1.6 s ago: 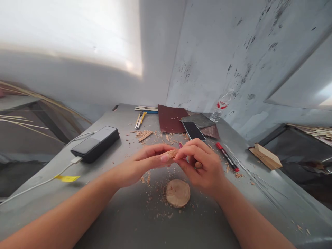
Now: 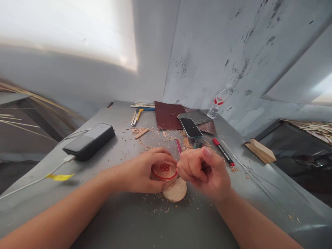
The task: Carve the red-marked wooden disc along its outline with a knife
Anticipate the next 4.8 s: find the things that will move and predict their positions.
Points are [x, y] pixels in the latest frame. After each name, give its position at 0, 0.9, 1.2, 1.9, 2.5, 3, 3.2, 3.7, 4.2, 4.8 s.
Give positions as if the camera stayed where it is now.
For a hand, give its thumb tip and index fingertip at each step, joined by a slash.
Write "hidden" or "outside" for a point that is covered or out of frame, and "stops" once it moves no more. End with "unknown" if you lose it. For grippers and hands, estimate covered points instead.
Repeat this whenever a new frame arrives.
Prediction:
red-marked wooden disc: [165, 170] [165, 169] [165, 170] [164, 172] [163, 173] [162, 177] [163, 177] [161, 181] [155, 157] [151, 150]
plain wooden disc: [175, 189] [175, 189] [175, 189] [175, 189] [175, 189] [175, 189] [175, 189] [175, 189] [172, 188] [166, 171]
wooden-handled carving knife: [200, 168] [197, 169] [197, 169] [197, 165] hidden hidden hidden hidden [183, 165] [177, 163]
left hand: [168, 185]/[178, 171] [167, 185]/[176, 165] [168, 188]/[177, 168] [164, 190]/[179, 170] [168, 176]/[173, 162] [171, 164]/[165, 165] [171, 161]/[167, 163] [168, 166]/[167, 166] [162, 141]/[157, 149] [157, 133]/[153, 142]
right hand: [203, 146]/[206, 179] [201, 148]/[205, 179] [201, 149]/[205, 179] [200, 145]/[205, 175] [199, 148]/[207, 179] [193, 151]/[199, 185] [191, 152]/[197, 184] [172, 161]/[184, 189] [168, 197]/[175, 175] [171, 174]/[165, 164]

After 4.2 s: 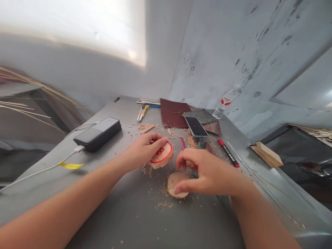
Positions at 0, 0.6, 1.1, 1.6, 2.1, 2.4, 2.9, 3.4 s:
red-marked wooden disc: [161, 154] [158, 146] [164, 161] [168, 168] [167, 170] stops
plain wooden disc: [178, 185] [172, 168] [170, 180] stops
wooden-handled carving knife: [190, 163] [183, 160] [188, 160] [197, 159] [189, 165] hidden hidden hidden
left hand: [169, 138]/[163, 146] [164, 130]/[160, 139] [173, 142]/[169, 149] [175, 154]/[175, 162] [173, 155]/[172, 161] [173, 160]/[171, 163] [172, 160]/[166, 163] [171, 160]/[169, 165]
right hand: [174, 193]/[181, 173] [176, 171]/[170, 161] [178, 161]/[193, 168] [210, 135]/[201, 170] [192, 149]/[192, 174] [183, 150]/[176, 171] [195, 141]/[191, 166] [196, 149]/[192, 173]

